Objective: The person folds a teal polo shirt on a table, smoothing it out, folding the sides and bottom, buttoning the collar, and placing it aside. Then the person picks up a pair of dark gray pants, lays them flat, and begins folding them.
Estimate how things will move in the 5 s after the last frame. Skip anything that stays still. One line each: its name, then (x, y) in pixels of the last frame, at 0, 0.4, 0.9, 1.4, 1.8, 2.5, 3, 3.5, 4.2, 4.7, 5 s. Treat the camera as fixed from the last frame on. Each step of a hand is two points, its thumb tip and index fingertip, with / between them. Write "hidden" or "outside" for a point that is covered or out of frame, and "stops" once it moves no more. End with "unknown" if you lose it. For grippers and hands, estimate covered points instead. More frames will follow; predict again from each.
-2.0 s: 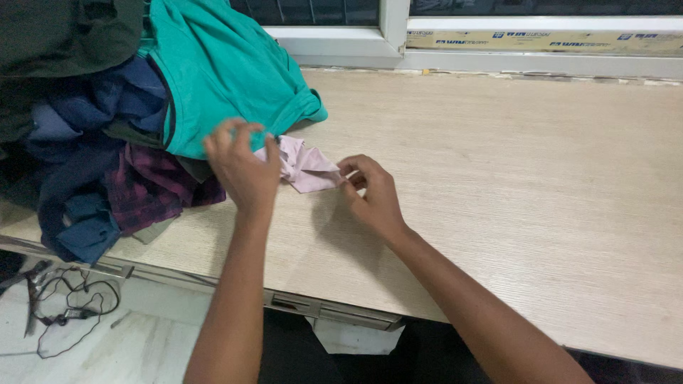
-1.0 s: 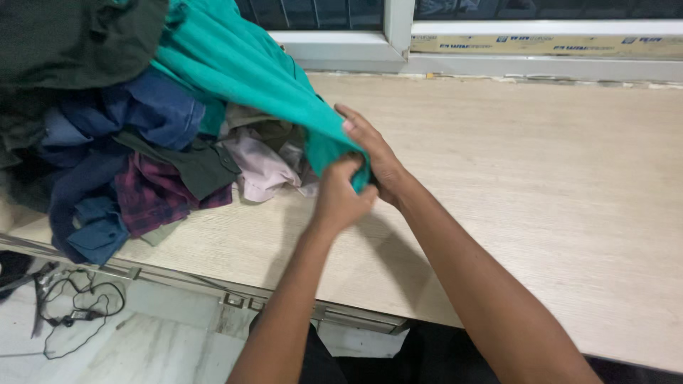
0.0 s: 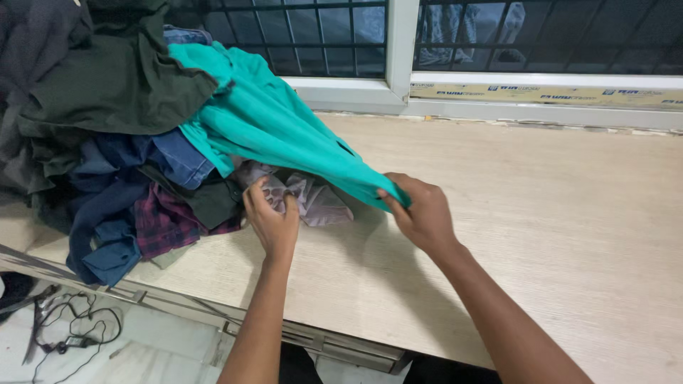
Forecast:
teal polo shirt: (272, 119) (286, 144) (349, 187) (359, 190) (432, 184) (398, 185) (404, 190) (413, 190) (399, 197) (384, 208) (378, 220)
light pink garment: (304, 199) (304, 199) (304, 199) (304, 199) (258, 194) (231, 175) (249, 185) stops
left hand: (285, 195)/(266, 178) (247, 175)/(241, 172) (364, 204)/(355, 189) (331, 207)/(324, 195) (303, 201)/(289, 178) (261, 158)/(228, 148) (357, 179)/(359, 159) (358, 197)/(352, 178) (333, 188)/(326, 172) (304, 179)/(322, 169) (329, 191)/(316, 174)
right hand: (380, 190)/(382, 178) (422, 205)/(426, 205) (433, 223)/(431, 189) (395, 244)/(396, 212) (486, 191)/(501, 195) (409, 235)/(417, 197) (444, 204)/(439, 194) (472, 202)/(457, 187) (452, 205)/(445, 187) (396, 252)/(383, 228) (396, 233)/(396, 216)

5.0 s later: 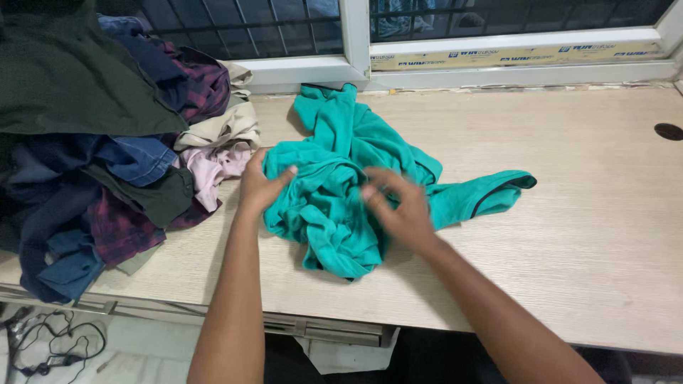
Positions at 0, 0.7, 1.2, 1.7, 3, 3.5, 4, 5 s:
teal polo shirt: (347, 192) (360, 206) (385, 209) (392, 216) (386, 195) (397, 204) (408, 209) (439, 160)
left hand: (296, 168)/(282, 151) (293, 157)/(292, 148) (272, 152)/(273, 138) (327, 198)/(311, 172) (326, 226)/(306, 183) (283, 208)/(273, 173) (342, 223)/(314, 204) (448, 234)/(441, 225)
right hand: (363, 201)/(362, 184) (403, 170)/(413, 158) (455, 166)/(451, 154) (456, 149)/(458, 137) (477, 190)/(509, 156) (546, 206)/(548, 183) (480, 207)/(478, 171) (396, 174)/(370, 153)

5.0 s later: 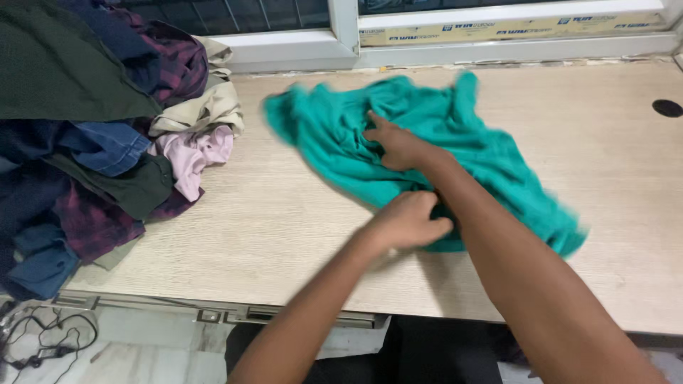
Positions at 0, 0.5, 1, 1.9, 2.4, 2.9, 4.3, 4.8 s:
teal polo shirt: (432, 144) (412, 149) (428, 168) (406, 174) (398, 167) (401, 137) (428, 140) (417, 158)
left hand: (443, 224)/(436, 214) (321, 152)/(295, 122) (296, 160)/(275, 151) (250, 169)/(254, 159) (310, 164)/(286, 133) (311, 120)/(284, 100) (243, 152)/(250, 139) (267, 146)/(278, 152)
right hand: (387, 159)/(359, 137) (401, 181)/(413, 148) (488, 151)/(494, 126) (521, 213)/(518, 194) (457, 141)/(485, 117) (453, 98)/(476, 73) (634, 132)/(643, 116) (557, 134)/(546, 136)

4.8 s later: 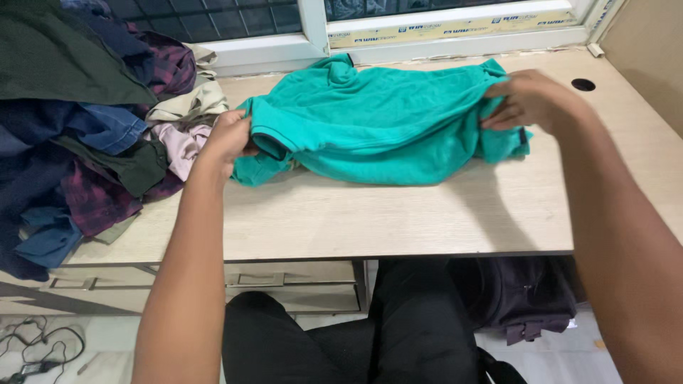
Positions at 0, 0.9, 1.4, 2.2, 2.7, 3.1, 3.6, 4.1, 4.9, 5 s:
teal polo shirt: (384, 119) (389, 164) (393, 182) (377, 190) (378, 171) (377, 171) (392, 170) (390, 164) (389, 156) (387, 159)
left hand: (259, 117)/(269, 122) (185, 110)/(189, 107) (300, 162)/(286, 139) (266, 116)/(262, 126) (269, 74)/(264, 60) (252, 139)/(247, 132) (278, 136)/(264, 114) (263, 95)/(257, 93) (278, 84)/(253, 84) (266, 79)/(244, 89)
right hand: (491, 91)/(487, 98) (577, 68)/(562, 91) (440, 140)/(444, 121) (454, 106)/(459, 97) (445, 73)/(461, 45) (450, 116)/(462, 97) (478, 119)/(493, 99) (517, 77)/(519, 79) (510, 77)/(511, 77) (508, 77)/(513, 77)

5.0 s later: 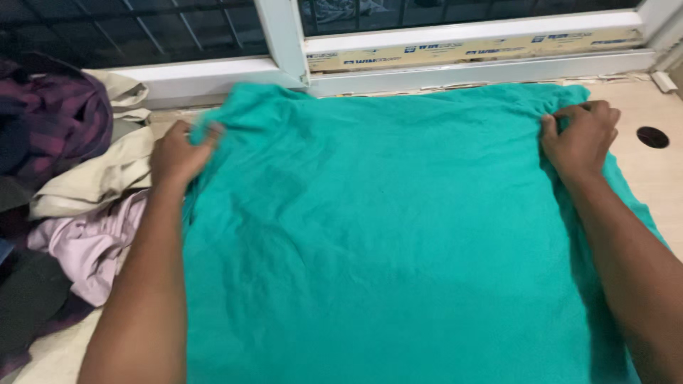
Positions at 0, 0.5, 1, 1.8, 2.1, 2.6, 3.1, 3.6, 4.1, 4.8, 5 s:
teal polo shirt: (390, 240) (386, 240) (390, 226) (408, 251) (408, 251) (408, 251) (422, 256) (414, 253) (417, 206) stops
left hand: (220, 131)/(192, 140) (207, 152)/(167, 121) (284, 141)/(259, 119) (272, 173)/(260, 182) (242, 281)/(232, 273) outside/(220, 373) outside outside (188, 225)/(195, 224) (201, 281)/(180, 269) (198, 291)/(177, 266)
right hand: (550, 122)/(556, 123) (555, 130)/(554, 117) (504, 118)/(535, 94) (495, 157)/(499, 153) (537, 254)/(535, 242) (652, 358)/(656, 338) outside/(661, 366) outside (681, 224)/(678, 223) (668, 275)/outside outside

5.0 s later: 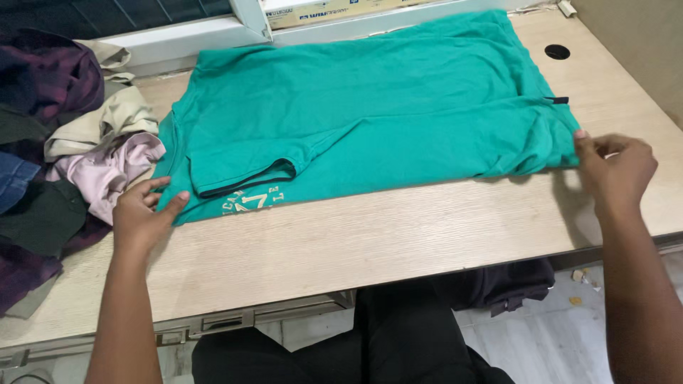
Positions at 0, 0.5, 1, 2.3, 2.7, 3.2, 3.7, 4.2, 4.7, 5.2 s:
teal polo shirt: (368, 115) (364, 118) (365, 117) (372, 123) (377, 142) (379, 142) (375, 144) (381, 177) (386, 179) (382, 154)
left hand: (189, 196)/(168, 181) (162, 173)/(149, 166) (160, 191)/(145, 176) (147, 189)/(141, 184) (160, 220)/(155, 199) (246, 188)/(242, 179) (176, 206)/(181, 206) (208, 306)/(207, 275) (194, 329)/(212, 300) (183, 239)/(188, 205)
right hand: (575, 141)/(588, 151) (546, 152)/(551, 163) (567, 153)/(570, 152) (588, 123)/(586, 128) (595, 152)/(609, 150) (524, 153)/(544, 143) (562, 199)/(572, 178) (586, 295)/(572, 261) (587, 276)/(576, 253) (580, 190)/(588, 173)

